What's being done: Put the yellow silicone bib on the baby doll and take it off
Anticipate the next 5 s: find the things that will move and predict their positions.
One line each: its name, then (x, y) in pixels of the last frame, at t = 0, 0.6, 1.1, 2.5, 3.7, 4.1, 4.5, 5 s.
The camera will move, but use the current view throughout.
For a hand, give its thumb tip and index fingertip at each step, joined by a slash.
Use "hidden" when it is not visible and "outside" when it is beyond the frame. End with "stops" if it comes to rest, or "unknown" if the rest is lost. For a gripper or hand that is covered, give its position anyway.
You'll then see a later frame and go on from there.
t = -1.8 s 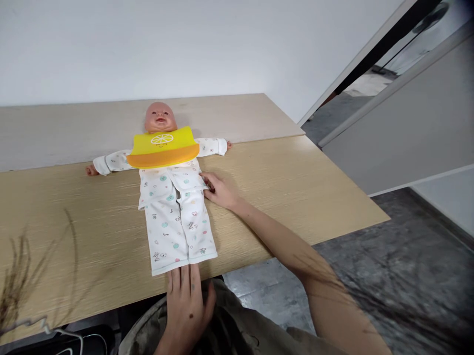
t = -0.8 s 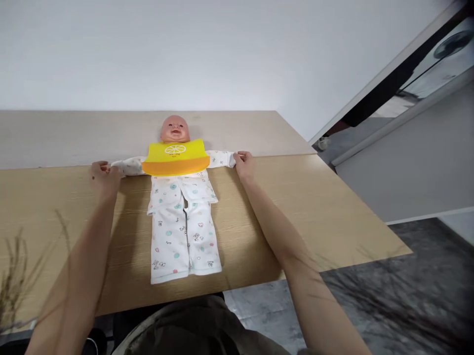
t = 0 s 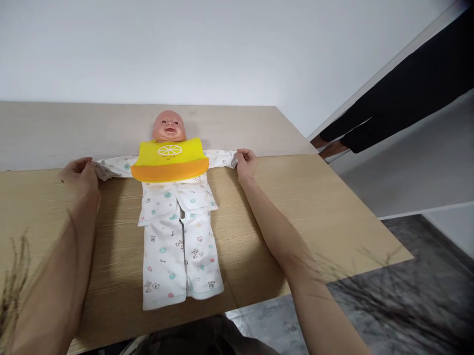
left hand: (92, 161)/(89, 161) (104, 162)/(101, 156) (94, 164)/(92, 158) (138, 218)/(145, 200) (128, 181)/(135, 189) (136, 170)/(137, 183) (131, 171)/(135, 179) (136, 168)/(137, 177)
right hand: (237, 154)/(237, 152) (233, 151)/(233, 149) (239, 153)/(237, 151) (213, 205)/(209, 200) (215, 182)/(216, 189) (203, 163)/(210, 176) (205, 166)/(211, 178) (203, 167)/(211, 178)

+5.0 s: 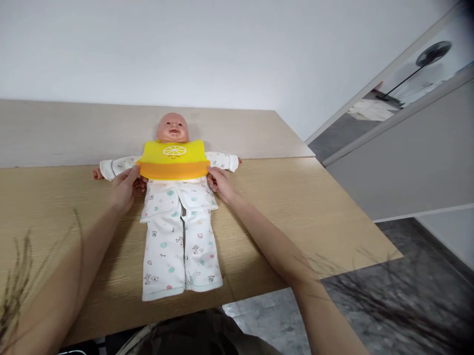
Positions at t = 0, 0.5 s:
left hand: (142, 166)/(142, 175) (127, 146)/(123, 144)
right hand: (205, 167)/(212, 177) (217, 145)/(216, 153)

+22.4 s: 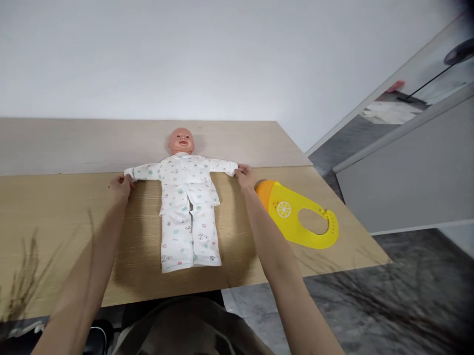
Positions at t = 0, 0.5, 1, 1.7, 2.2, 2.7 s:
left hand: (129, 171)/(132, 180) (130, 185)/(129, 184) (134, 193)/(136, 190) (138, 196)/(139, 192) (160, 209)/(159, 206) (150, 213)/(150, 214)
right hand: (236, 170)/(238, 166) (232, 178)/(234, 171) (230, 173)/(235, 163) (230, 180)/(235, 171) (211, 203)/(211, 192) (207, 208)/(208, 202)

